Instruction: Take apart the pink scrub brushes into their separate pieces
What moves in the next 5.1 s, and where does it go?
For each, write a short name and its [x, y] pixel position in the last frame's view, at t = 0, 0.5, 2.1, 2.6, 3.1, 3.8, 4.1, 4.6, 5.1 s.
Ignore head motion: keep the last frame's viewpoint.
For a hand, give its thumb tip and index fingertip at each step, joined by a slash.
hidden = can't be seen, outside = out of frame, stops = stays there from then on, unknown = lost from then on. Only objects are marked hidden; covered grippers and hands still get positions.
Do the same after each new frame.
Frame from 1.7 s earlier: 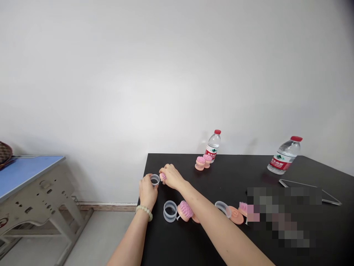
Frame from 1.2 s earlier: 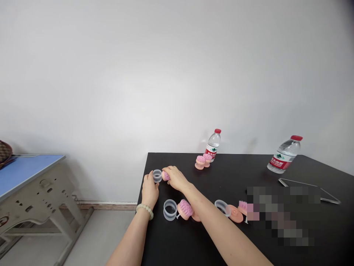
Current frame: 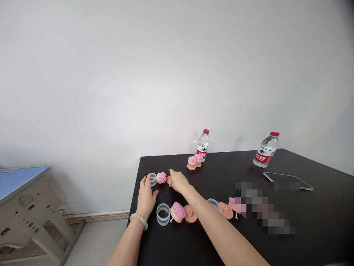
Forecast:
pink bristle brush head: [192, 160] [192, 160] [192, 160] [194, 162] [196, 164] [243, 226] [235, 232] [235, 231] [238, 233]
clear plastic cylinder: [191, 165] [191, 165] [191, 165] [191, 165] [190, 166] [225, 221] [218, 222] [218, 222] [221, 226]
peach round lid: [191, 168] [191, 168] [191, 168] [191, 168] [186, 167] [215, 220] [208, 218] [207, 218] [209, 221]
left hand: [153, 190]/[151, 175] [151, 186]/[150, 174] outside unknown
right hand: [168, 182]/[169, 176] [181, 199]/[178, 192] [217, 186]/[213, 178] [188, 164]/[186, 159] [194, 168]/[191, 160] [230, 228]/[226, 220] [226, 247]/[223, 215] [227, 254]/[234, 210] [225, 241]/[226, 217]

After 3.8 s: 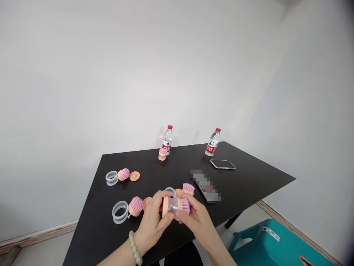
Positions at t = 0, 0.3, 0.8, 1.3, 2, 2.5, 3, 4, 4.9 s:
pink bristle brush head: [184, 206] [179, 212] [178, 212] [181, 213] [178, 217] [180, 212] [168, 214] [160, 169] [161, 167]
clear plastic cylinder: [173, 205] [167, 208] [166, 208] [169, 210] [167, 212] [168, 209] [159, 206] [142, 184] [155, 182]
peach round lid: [165, 206] [160, 206] [159, 206] [161, 209] [160, 210] [161, 207] [152, 200] [137, 188] [148, 183]
left hand: [174, 212]/[171, 198] [167, 200]/[170, 204] [166, 202]/[169, 205] [167, 205]/[169, 205] [166, 203]/[168, 208] [169, 201]/[170, 203] [159, 187]/[160, 201] [137, 174]/[142, 179] [152, 182]/[151, 174]
right hand: [174, 210]/[174, 205] [171, 227]/[171, 201] [169, 233]/[179, 195] [169, 222]/[173, 202] [174, 227]/[171, 204] [170, 223]/[175, 200] [174, 213]/[165, 213] [156, 169]/[157, 164] [152, 189]/[152, 172]

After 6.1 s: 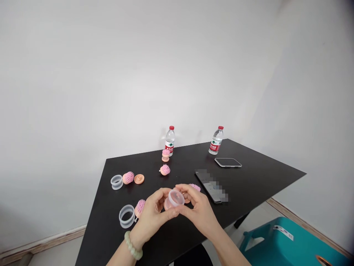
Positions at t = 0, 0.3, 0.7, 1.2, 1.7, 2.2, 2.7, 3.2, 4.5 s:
clear plastic cylinder: [175, 198] [168, 195] [166, 196] [153, 188] [145, 184] [143, 183] [150, 178] hidden [158, 170]
peach round lid: [169, 205] [174, 203] [175, 201] [177, 196] [155, 175] [157, 175] [160, 174] stops
left hand: [180, 209]/[177, 196] [172, 201]/[170, 193] [173, 199]/[168, 193] [155, 182]/[153, 185] [150, 184]/[144, 177] [148, 185]/[143, 176] [147, 183]/[150, 173] [157, 172]/[153, 168] unknown
right hand: [174, 205]/[175, 190] [168, 210]/[168, 197] [174, 207]/[173, 192] [178, 203]/[175, 189] [151, 177]/[153, 172] [156, 177]/[158, 173] [179, 193]/[175, 192] [186, 199]/[180, 198] [192, 205]/[187, 203]

